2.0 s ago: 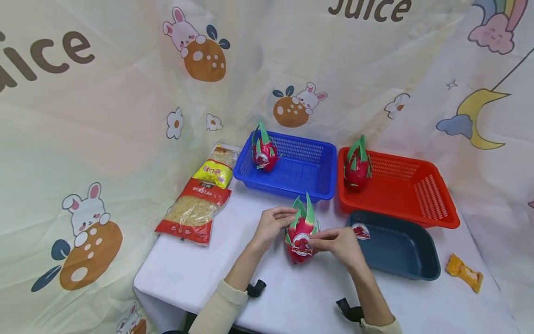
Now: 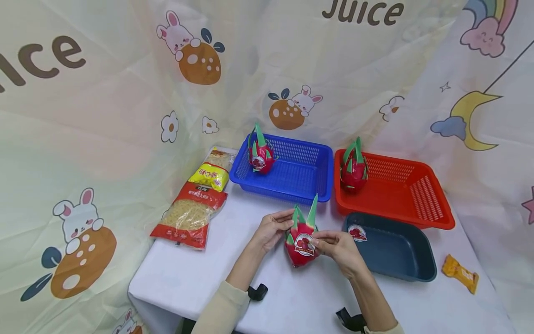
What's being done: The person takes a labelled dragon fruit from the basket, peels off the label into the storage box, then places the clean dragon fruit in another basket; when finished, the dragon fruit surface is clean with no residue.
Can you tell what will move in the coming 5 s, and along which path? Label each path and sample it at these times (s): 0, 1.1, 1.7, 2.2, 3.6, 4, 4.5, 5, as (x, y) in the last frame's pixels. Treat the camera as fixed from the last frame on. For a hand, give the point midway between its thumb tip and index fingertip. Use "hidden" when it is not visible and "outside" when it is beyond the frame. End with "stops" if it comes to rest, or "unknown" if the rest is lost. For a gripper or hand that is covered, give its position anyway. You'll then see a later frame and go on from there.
red and white fruit label: (305, 245) (306, 244) (305, 244) (309, 237) (371, 220) (377, 227) (378, 234) (379, 239)
right hand: (315, 241) (316, 240) (316, 239) (320, 235) (382, 216) (386, 224) (389, 231) (394, 235)

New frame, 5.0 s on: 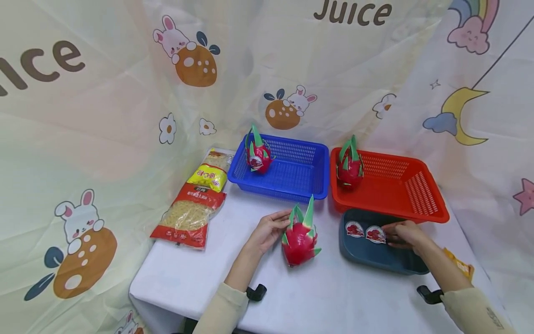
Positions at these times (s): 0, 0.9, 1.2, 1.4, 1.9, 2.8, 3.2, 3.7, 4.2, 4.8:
pink dragon fruit: (300, 241) (301, 242) (301, 242) (302, 242) (304, 243) (302, 243) (312, 228) (350, 194) (370, 172) (382, 172)
left hand: (292, 218) (294, 219) (294, 219) (296, 219) (299, 220) (295, 216) (293, 207) (313, 206) (330, 207) (337, 200)
right hand: (390, 230) (391, 229) (391, 229) (380, 227) (333, 215) (317, 218) (327, 208) (376, 169) (400, 150) (400, 153)

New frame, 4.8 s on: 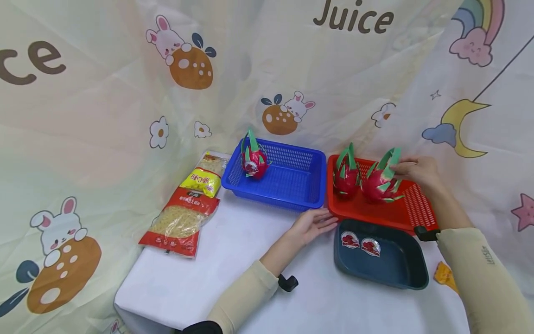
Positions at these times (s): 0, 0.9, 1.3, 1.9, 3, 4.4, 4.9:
left hand: (333, 209) (331, 211) (330, 210) (321, 212) (263, 201) (241, 196) (240, 196)
right hand: (398, 163) (390, 166) (389, 165) (393, 159) (310, 140) (256, 140) (266, 143)

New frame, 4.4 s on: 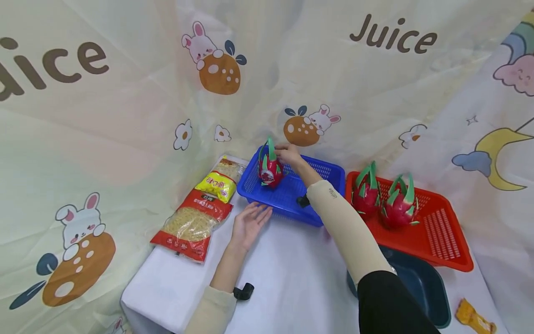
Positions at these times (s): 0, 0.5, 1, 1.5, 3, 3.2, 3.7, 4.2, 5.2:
pink dragon fruit: (270, 169) (276, 172) (290, 171) (302, 178) (307, 254) stops
red and white fruit label: (266, 177) (269, 177) (283, 176) (293, 184) (304, 266) (305, 265) (309, 264) (310, 263) (312, 267)
left hand: (257, 205) (256, 204) (258, 205) (257, 205) (263, 207) (266, 208) (287, 218) (297, 220) (307, 228)
right hand: (276, 148) (286, 152) (302, 151) (320, 157) (321, 231) (322, 232) (331, 233) (330, 243) (322, 259)

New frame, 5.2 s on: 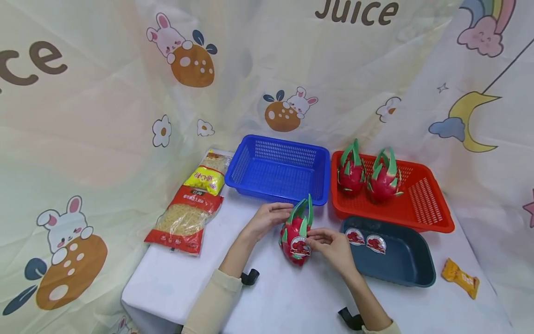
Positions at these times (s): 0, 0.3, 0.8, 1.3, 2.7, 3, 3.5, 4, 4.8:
red and white fruit label: (300, 248) (300, 248) (298, 247) (300, 247) (360, 238) (363, 247) (363, 260) (365, 263) (366, 263)
right hand: (309, 239) (309, 240) (307, 240) (308, 240) (373, 227) (376, 236) (374, 250) (374, 254) (337, 219)

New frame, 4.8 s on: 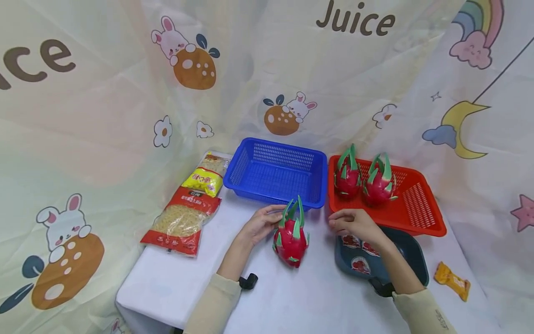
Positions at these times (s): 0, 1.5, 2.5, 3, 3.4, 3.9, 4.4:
pink dragon fruit: (290, 240) (291, 245) (360, 198) (393, 192) (404, 198) (409, 203) (408, 205)
left hand: (285, 213) (289, 214) (312, 213) (325, 211) (329, 210) stops
right hand: (334, 221) (306, 224) (399, 180) (438, 178) (443, 184) (439, 184) (429, 185)

